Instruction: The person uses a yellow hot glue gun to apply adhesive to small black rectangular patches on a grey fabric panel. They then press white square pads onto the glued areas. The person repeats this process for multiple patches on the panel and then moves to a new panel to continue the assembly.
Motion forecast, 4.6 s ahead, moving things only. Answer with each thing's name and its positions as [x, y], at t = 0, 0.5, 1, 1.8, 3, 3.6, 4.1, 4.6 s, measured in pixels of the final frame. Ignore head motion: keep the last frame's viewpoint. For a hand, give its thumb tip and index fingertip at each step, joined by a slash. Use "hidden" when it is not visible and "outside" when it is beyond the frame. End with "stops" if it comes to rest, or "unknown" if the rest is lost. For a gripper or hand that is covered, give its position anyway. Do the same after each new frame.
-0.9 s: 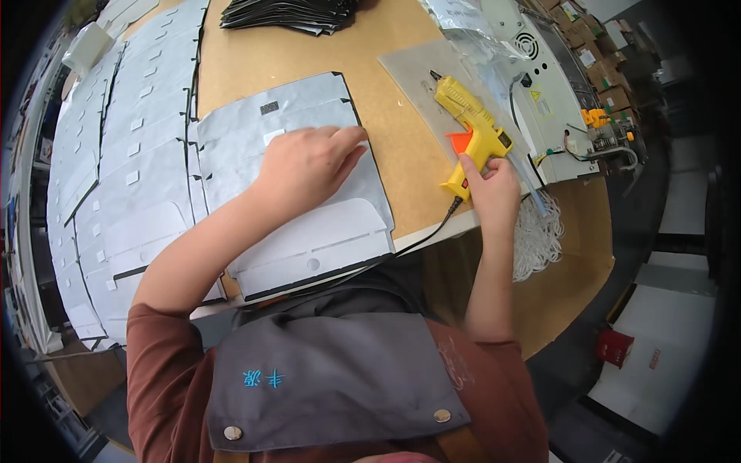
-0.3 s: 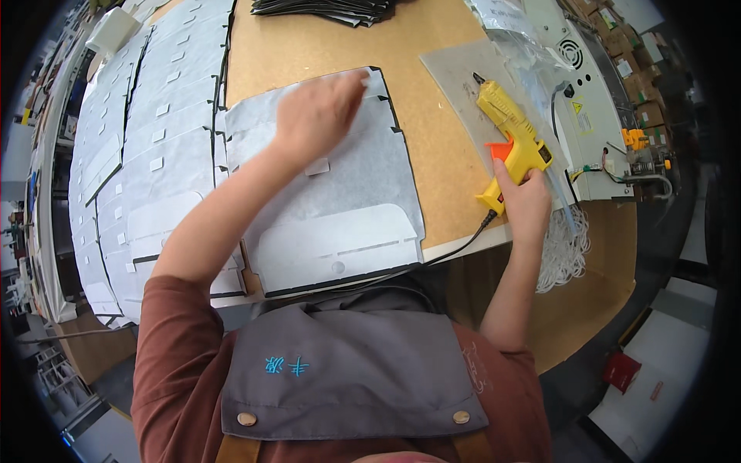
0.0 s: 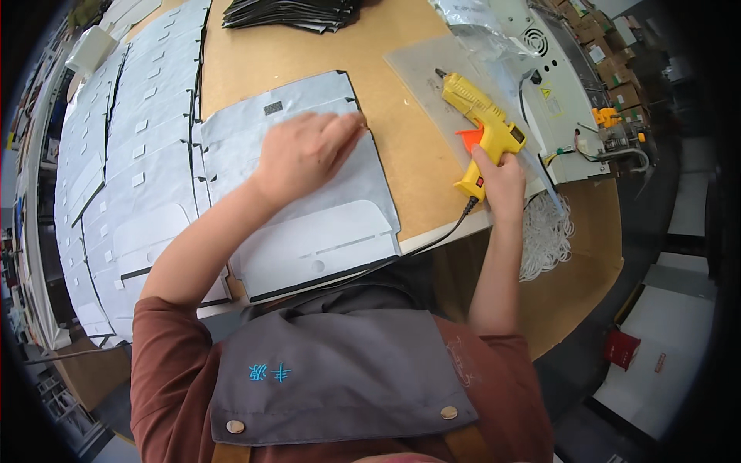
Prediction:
yellow hot glue gun: [487, 125] [566, 105] [647, 47] [349, 82] [354, 90] [361, 85] [372, 84] [375, 90]
left hand: [353, 135]/[354, 127] [389, 283]/[392, 265] [223, 330]/[231, 323] [235, 210]/[237, 191] unknown
right hand: [474, 148]/[484, 154] [559, 135]/[542, 114] [647, 87]/[606, 14] [354, 114]/[345, 90] [367, 117]/[356, 93] [370, 110]/[364, 94] [380, 109]/[374, 98] [384, 117]/[376, 103]

